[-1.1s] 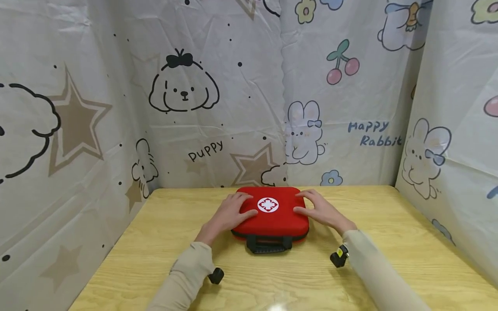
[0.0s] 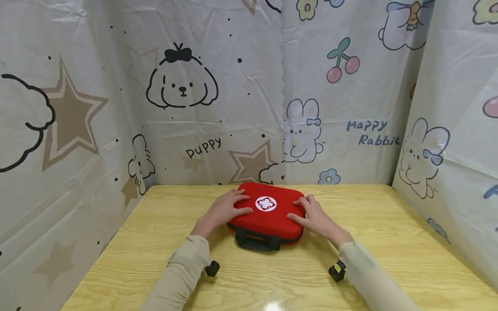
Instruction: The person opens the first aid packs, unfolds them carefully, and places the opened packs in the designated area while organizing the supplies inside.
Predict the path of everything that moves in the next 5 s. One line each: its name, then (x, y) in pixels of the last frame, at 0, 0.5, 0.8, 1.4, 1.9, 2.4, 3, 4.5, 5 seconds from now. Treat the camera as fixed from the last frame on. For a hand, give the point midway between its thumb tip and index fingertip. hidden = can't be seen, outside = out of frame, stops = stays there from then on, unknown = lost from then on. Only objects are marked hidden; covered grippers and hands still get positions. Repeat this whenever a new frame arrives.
left hand: (250, 202) (247, 199) (244, 197) (263, 204) (277, 209) (275, 204) unknown
right hand: (289, 208) (288, 214) (286, 216) (292, 204) (291, 205) (286, 209) (299, 204) (306, 217) (306, 223)

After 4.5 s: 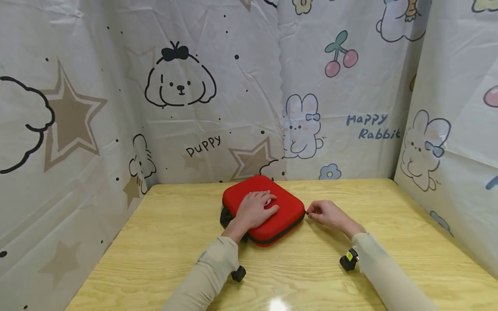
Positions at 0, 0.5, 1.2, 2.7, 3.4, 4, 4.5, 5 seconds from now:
left hand: (276, 201) (275, 201) (274, 200) (269, 197) (265, 203) (265, 211) stops
right hand: (306, 213) (306, 219) (297, 227) (283, 237) (295, 222) (303, 210) (305, 213) (302, 217)

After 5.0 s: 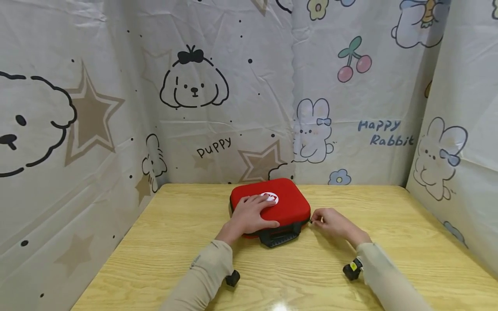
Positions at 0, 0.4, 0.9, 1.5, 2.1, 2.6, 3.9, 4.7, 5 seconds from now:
left hand: (275, 210) (276, 209) (276, 208) (277, 205) (276, 203) (275, 214) (284, 212) (289, 207) (291, 206)
right hand: (311, 222) (308, 222) (302, 224) (294, 225) (290, 224) (300, 218) (304, 220) (301, 227) (302, 227)

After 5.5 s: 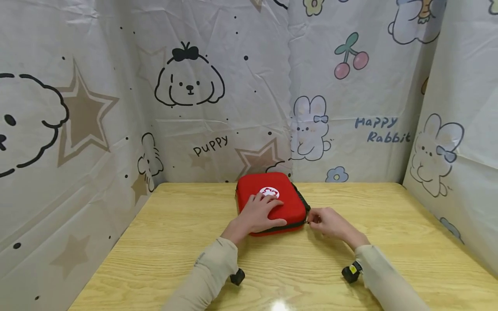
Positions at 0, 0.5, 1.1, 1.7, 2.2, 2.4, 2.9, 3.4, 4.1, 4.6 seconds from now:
right hand: (308, 222) (313, 218) (312, 221) (301, 227) (295, 230) (296, 230) (304, 228) (309, 224) (309, 228) (307, 232)

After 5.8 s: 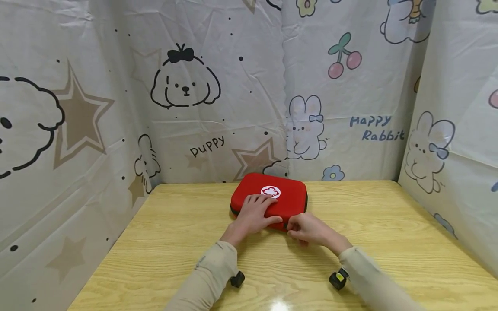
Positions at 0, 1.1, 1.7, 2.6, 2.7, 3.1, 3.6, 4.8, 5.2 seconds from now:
red first aid case: (270, 200) (270, 200) (273, 200) (277, 201) (278, 202) (280, 201) stops
left hand: (278, 208) (278, 208) (274, 207) (283, 214) (284, 216) (279, 215) (269, 211) (282, 213) (281, 211)
right hand: (289, 233) (292, 198) (295, 205) (301, 196) (300, 196) (302, 200) (302, 207) (310, 219) (308, 218)

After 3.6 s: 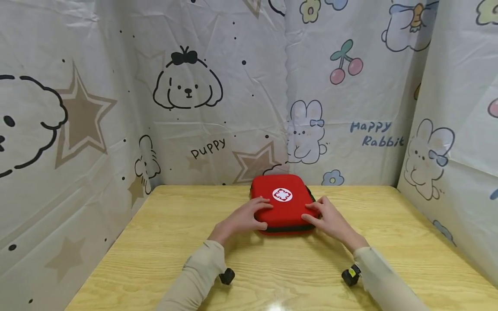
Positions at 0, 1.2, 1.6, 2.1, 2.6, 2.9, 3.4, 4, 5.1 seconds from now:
red first aid case: (282, 203) (283, 203) (283, 203) (281, 202) (280, 200) (279, 199) (278, 194) (268, 198) (252, 204)
left hand: (269, 214) (282, 216) (281, 214) (280, 211) (281, 213) (281, 209) (272, 200) (247, 181) (192, 204)
right hand: (302, 210) (310, 223) (308, 221) (308, 220) (307, 217) stops

